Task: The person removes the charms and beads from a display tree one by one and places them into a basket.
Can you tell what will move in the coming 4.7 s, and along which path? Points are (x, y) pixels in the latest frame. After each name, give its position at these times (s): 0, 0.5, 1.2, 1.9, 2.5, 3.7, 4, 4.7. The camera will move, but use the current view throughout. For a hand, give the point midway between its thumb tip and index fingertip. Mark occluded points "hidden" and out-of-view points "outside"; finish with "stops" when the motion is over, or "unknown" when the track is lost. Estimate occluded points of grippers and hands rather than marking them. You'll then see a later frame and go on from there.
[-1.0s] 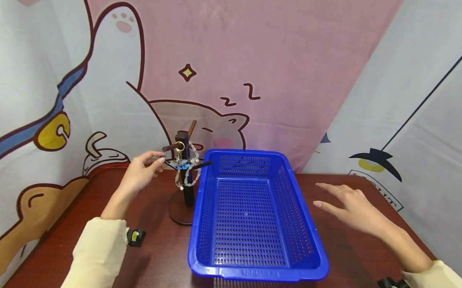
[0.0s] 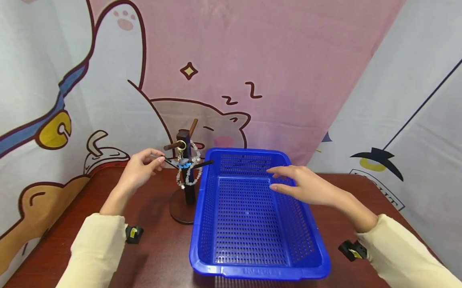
right hand: (274, 179) (250, 176) (222, 173) (198, 164) (186, 164) (183, 162) (184, 161) (189, 160)

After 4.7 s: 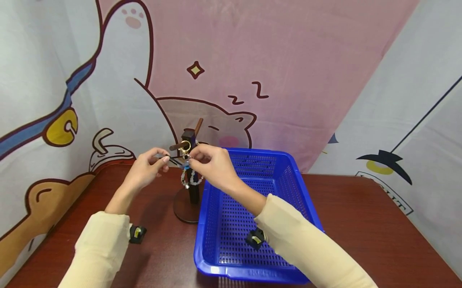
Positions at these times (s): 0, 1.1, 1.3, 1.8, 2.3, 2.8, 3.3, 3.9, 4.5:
blue charm keychain with gold ring: (185, 158) (183, 158) (181, 158) (178, 161) (178, 160) (178, 160) (195, 191) (225, 179) (239, 179)
right hand: (195, 160) (191, 169) (190, 171) (187, 172) (187, 172) (188, 171) (193, 171) (224, 163) (241, 166)

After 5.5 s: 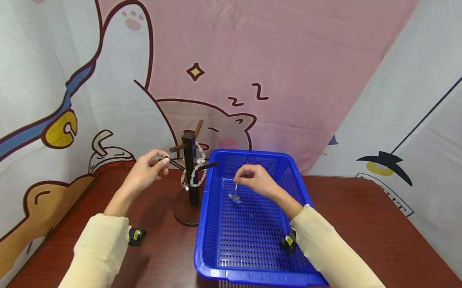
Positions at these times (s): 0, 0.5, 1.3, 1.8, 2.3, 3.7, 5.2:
blue charm keychain with gold ring: (235, 193) (228, 201) stops
pale bead bracelet with pink and white charms: (199, 175) (199, 175) (199, 175) (199, 175) (199, 175) (200, 175) (207, 170)
right hand: (239, 182) (238, 180) (222, 188) (207, 191) (199, 189) (204, 191) (219, 178)

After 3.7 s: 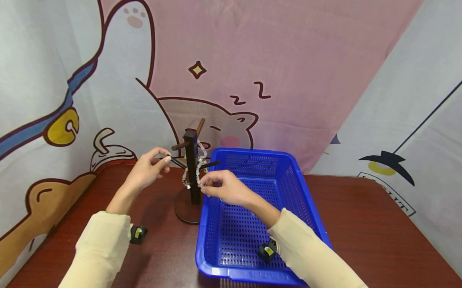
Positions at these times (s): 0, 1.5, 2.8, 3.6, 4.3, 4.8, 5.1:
pale bead bracelet with pink and white charms: (202, 174) (210, 168) (227, 165) (231, 179) (236, 201) (245, 218) (245, 218)
right hand: (206, 190) (221, 177) (238, 163) (241, 177) (239, 190) (235, 183) (232, 175)

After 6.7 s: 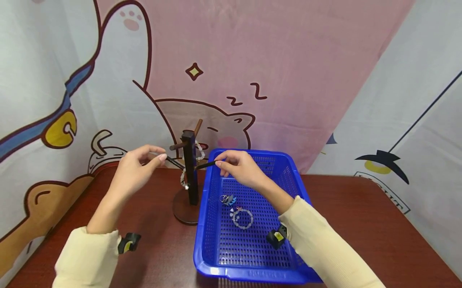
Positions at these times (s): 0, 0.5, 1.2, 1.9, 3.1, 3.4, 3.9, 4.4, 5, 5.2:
left hand: (171, 154) (179, 153) (177, 151) (174, 150) (157, 139) (158, 135) (162, 131) stops
right hand: (220, 164) (221, 164) (221, 165) (219, 168) (200, 187) (195, 189) (188, 190) (188, 191) (201, 176) (201, 174)

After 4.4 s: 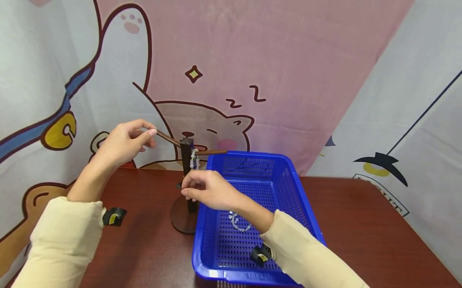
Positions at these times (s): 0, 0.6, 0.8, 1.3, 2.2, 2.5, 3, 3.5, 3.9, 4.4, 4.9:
translucent white bead bracelet: (195, 159) (195, 159) (195, 159) (194, 162) (197, 163) (199, 165) (209, 162) (220, 158) (230, 158) (240, 169) (235, 186)
right hand: (187, 192) (200, 178) (201, 176) (197, 178) (201, 179) (206, 176) (217, 168) (228, 161) (239, 160) (247, 172) (243, 187)

